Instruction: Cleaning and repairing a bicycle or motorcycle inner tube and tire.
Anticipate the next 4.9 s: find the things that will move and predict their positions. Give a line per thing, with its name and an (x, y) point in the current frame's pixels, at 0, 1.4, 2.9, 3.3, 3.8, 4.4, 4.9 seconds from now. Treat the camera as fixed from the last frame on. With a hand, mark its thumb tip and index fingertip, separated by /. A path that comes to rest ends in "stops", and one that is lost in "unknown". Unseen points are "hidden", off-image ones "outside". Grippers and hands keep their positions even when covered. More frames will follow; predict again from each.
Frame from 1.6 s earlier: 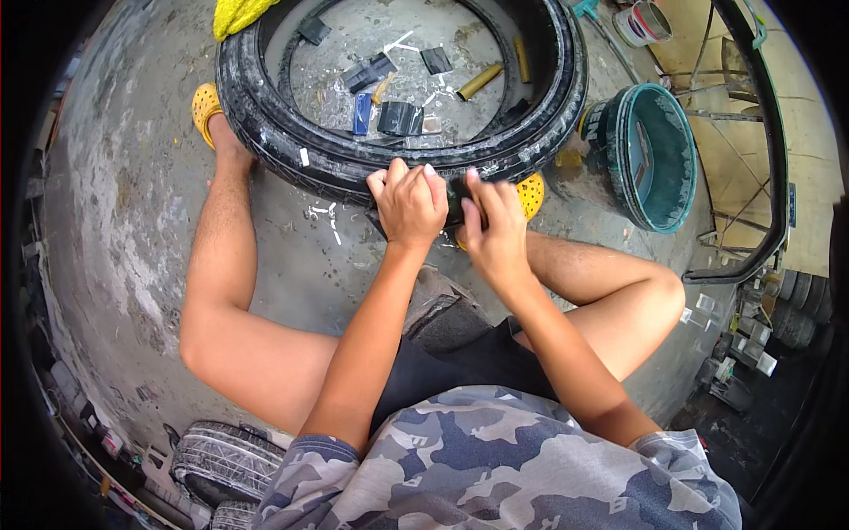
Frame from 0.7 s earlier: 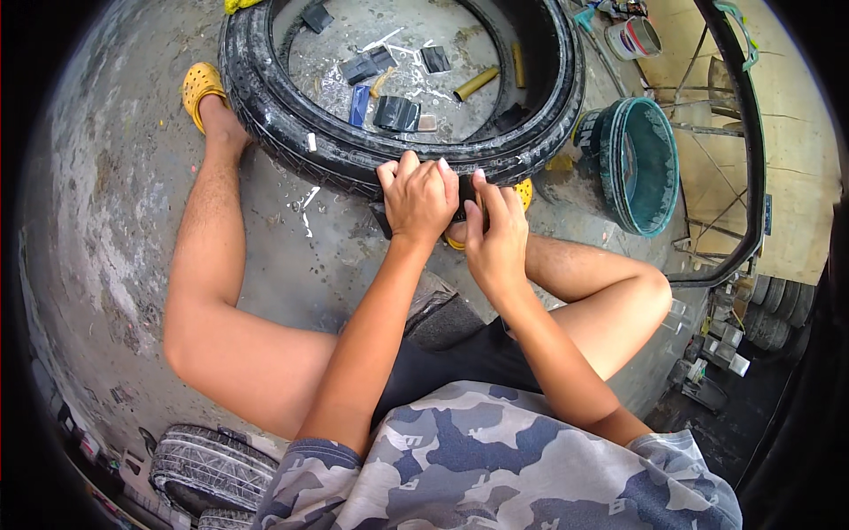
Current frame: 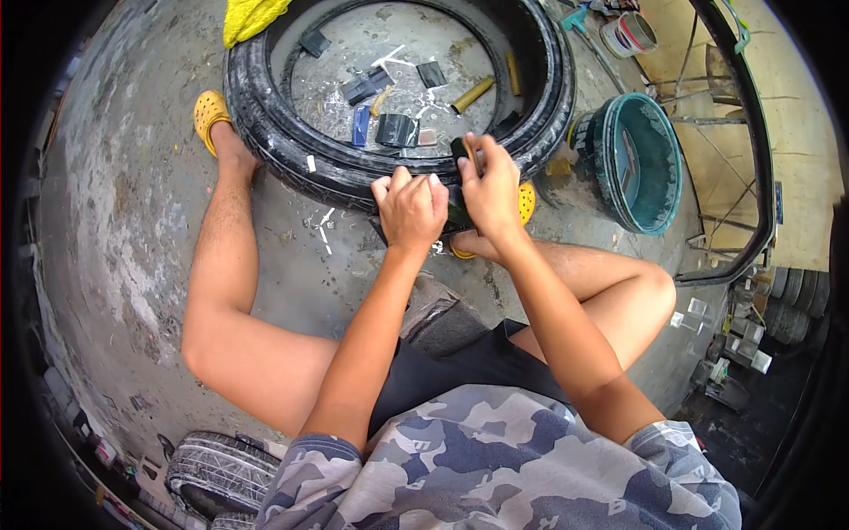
wooden block wrapped in black sandpaper: (466, 154) (487, 198) (483, 203) (467, 179) (494, 224) (489, 225) (488, 216)
left hand: (437, 178)/(432, 194) (453, 197)/(434, 182) (447, 176)/(438, 193) (447, 178)/(436, 193) (457, 176)/(446, 191) stops
right hand: (467, 160)/(473, 142) (500, 209)/(493, 188) (479, 201)/(479, 176) (468, 183)/(466, 153) (493, 225)/(492, 204) (489, 229)/(486, 202) (490, 219)/(484, 195)

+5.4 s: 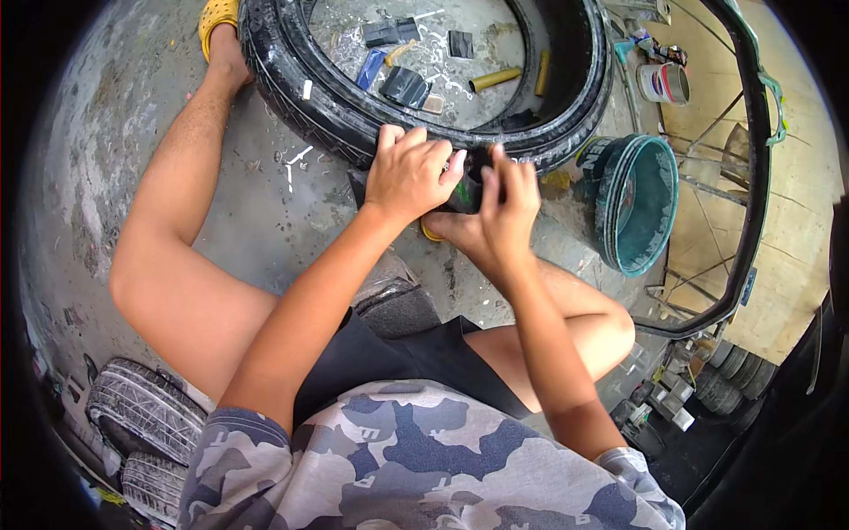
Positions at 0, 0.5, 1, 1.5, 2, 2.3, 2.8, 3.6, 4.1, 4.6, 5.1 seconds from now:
black ring-shaped part with green patches: (458, 196) (457, 195) (448, 193) (431, 192) (420, 184) (419, 185) (421, 180) (413, 171) (409, 175) (430, 185) (412, 180)
wooden block wrapped in black sandpaper: (487, 172) (625, 192) (640, 209) (486, 194) (408, 230) (409, 237) (423, 214) (450, 171) (436, 165) (473, 220) (425, 152)
left hand: (464, 157)/(438, 165) (471, 190)/(454, 165) (465, 178)/(444, 157) (435, 153)/(433, 149) (421, 167)/(406, 128) (419, 156)/(405, 138) (408, 142)/(398, 134) (410, 184)/(418, 121) (416, 183)/(420, 126) (422, 191)/(424, 128) (417, 173)/(420, 124)
right hand: (489, 175)/(497, 147) (613, 181)/(608, 177) (650, 187)/(639, 172) (491, 207)/(490, 188) (406, 245)/(458, 195) (415, 249)/(460, 196) (389, 229)/(430, 178) (445, 179)/(464, 152) (439, 166)/(454, 136) (465, 207)/(477, 186) (424, 162)/(435, 131)

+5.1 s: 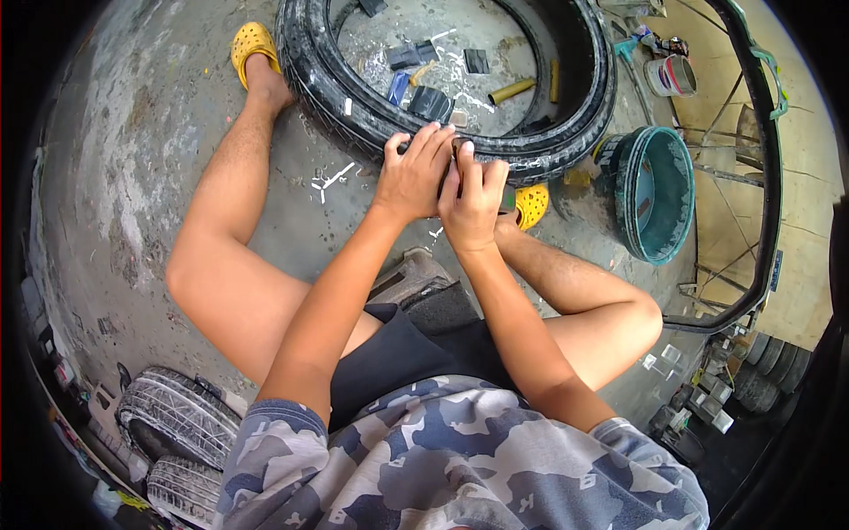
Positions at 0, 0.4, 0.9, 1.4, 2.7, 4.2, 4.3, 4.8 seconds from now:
black ring-shaped part with green patches: (448, 185) (446, 182) (470, 191) (453, 181) (464, 190) (450, 158) (448, 160) (448, 164)
wooden block wrapped in black sandpaper: (459, 159) (462, 167) (507, 209) (477, 179) (506, 202) (506, 127) (508, 155) (529, 188)
left hand: (453, 180)/(452, 135) (452, 192)/(449, 137) (460, 196)/(462, 139) (458, 193)/(461, 137) (446, 172)/(458, 141) (471, 108)/(451, 80) (464, 110)/(446, 84) (468, 110)/(454, 86)
right hand: (459, 169)/(466, 139) (465, 179)/(469, 150) (503, 208)/(509, 185) (476, 178)/(483, 155) (502, 200)/(515, 180) (513, 135)/(514, 116) (518, 169)/(521, 153) (527, 182)/(531, 167)

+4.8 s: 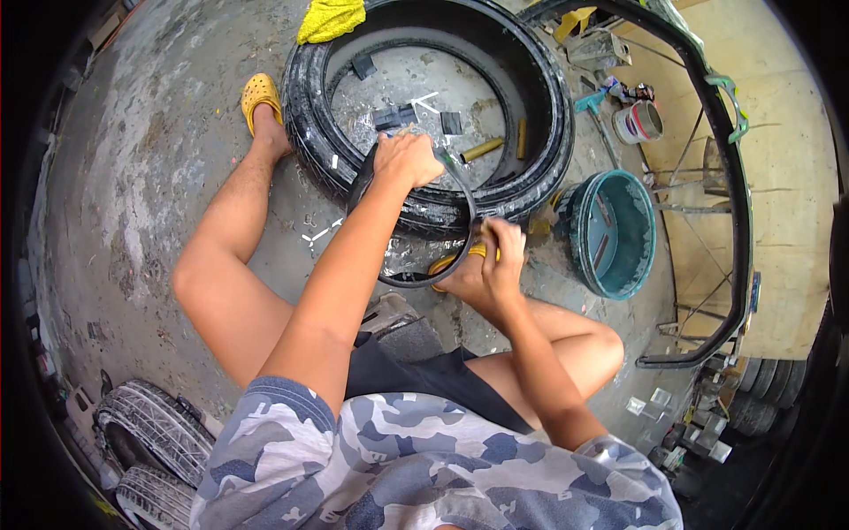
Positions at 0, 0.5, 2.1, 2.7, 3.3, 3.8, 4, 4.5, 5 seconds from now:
black ring-shaped part with green patches: (417, 215) (418, 213) (420, 205) (417, 227) (427, 206) (417, 218) (413, 209) (493, 134) (474, 166)
wooden block wrapped in black sandpaper: (486, 233) (474, 182) (600, 242) (595, 221) (578, 206) (557, 247) (560, 244) (590, 140) (563, 244)
left hand: (433, 166)/(423, 145) (431, 164)/(423, 144) (449, 190)/(427, 141) (443, 193)/(417, 200) (452, 196)/(435, 146) (407, 209)/(398, 162) (389, 157)/(380, 132) (469, 90)/(456, 88) (456, 123)/(445, 132)
right hand: (485, 228)/(486, 214) (477, 185)/(480, 169) (595, 219)/(595, 220) (602, 204)/(589, 201) (561, 200)/(560, 200) (550, 230)/(551, 231) (557, 224)/(550, 223) (581, 134)/(579, 133) (561, 228)/(557, 228)

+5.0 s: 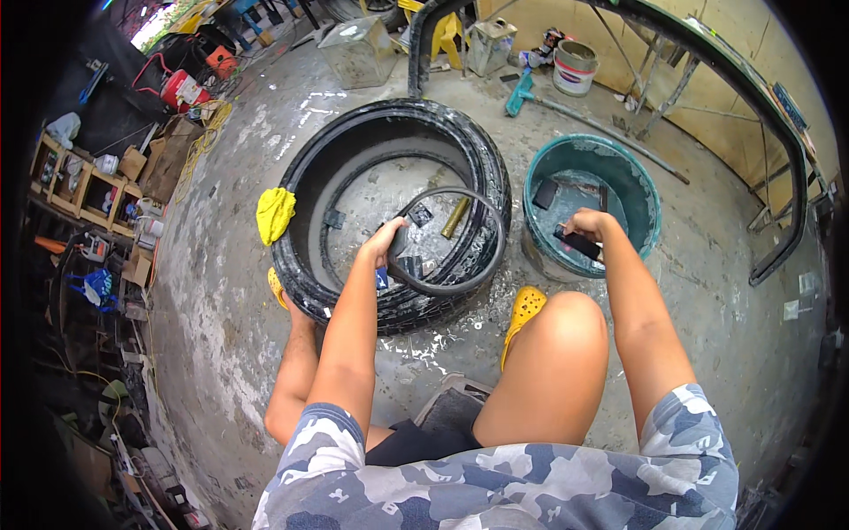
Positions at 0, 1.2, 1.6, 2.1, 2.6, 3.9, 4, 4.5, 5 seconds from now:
black ring-shaped part with green patches: (446, 241) (459, 237) (457, 224) (440, 225) (427, 242) (395, 229) (403, 230) (425, 243) (440, 242)
wooden block wrapped in black sandpaper: (578, 242) (594, 245) (525, 181) (490, 170) (516, 187) (497, 179) (506, 177) (513, 177) (511, 186)
left hand: (405, 222)/(406, 233) (482, 259)/(471, 232) (470, 239)/(448, 233) (446, 223)/(439, 235) (444, 263)/(433, 251) (415, 253)/(407, 245) (425, 263)/(414, 252) (448, 280)/(435, 253) (471, 284)/(461, 247)
right hand: (565, 230)/(563, 232) (574, 226)/(584, 220) (504, 187)/(501, 181) (497, 179)/(497, 167) (495, 179)/(498, 169) (475, 174)/(479, 164) (484, 172)/(486, 163) (490, 171)/(492, 160) (485, 178)/(493, 159)

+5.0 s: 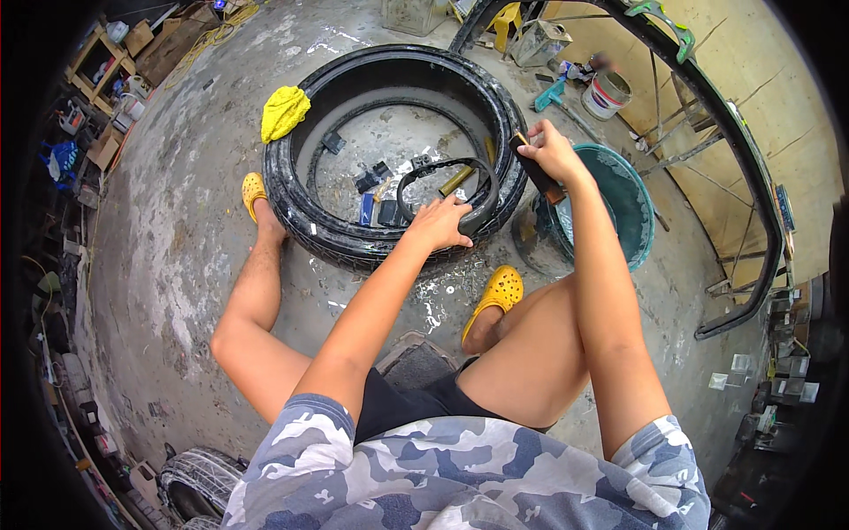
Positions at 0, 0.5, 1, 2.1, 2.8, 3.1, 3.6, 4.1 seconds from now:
wooden block wrapped in black sandpaper: (537, 167) (503, 185) (496, 205) (490, 204) (493, 179) (494, 169) (493, 169) (486, 190)
left hand: (466, 245)/(466, 207) (465, 247)/(463, 218) (464, 247)/(460, 225) (467, 248)/(457, 227) (467, 247)/(458, 229) (468, 245)/(459, 226) (467, 246)/(457, 226) (463, 248)/(452, 229)
right hand: (518, 151)/(529, 138) (500, 201)/(508, 178) (495, 226)/(502, 200) (496, 234)/(498, 200) (499, 215)/(498, 178) (496, 199)/(499, 171) (498, 204)/(499, 169) (495, 215)/(497, 187)

